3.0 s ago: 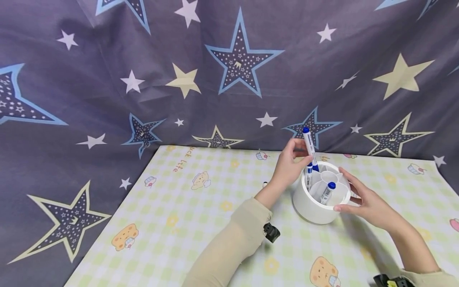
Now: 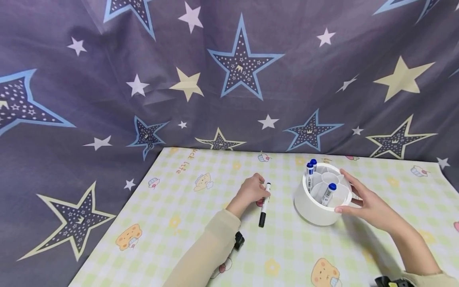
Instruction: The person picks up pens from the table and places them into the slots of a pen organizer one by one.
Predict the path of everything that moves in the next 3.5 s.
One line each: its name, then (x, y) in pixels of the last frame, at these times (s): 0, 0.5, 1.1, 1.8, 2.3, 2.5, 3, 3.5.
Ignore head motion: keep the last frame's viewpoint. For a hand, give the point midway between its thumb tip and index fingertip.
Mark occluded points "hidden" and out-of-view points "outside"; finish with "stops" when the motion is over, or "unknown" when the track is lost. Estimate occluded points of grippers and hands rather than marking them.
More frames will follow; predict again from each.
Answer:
white marker with black cap: (265, 205) (262, 199) (267, 187) (286, 161) (313, 150) (321, 150) (330, 154) (333, 164)
left hand: (261, 188) (258, 183) (261, 171) (275, 148) (300, 138) (307, 139) (318, 144) (324, 148)

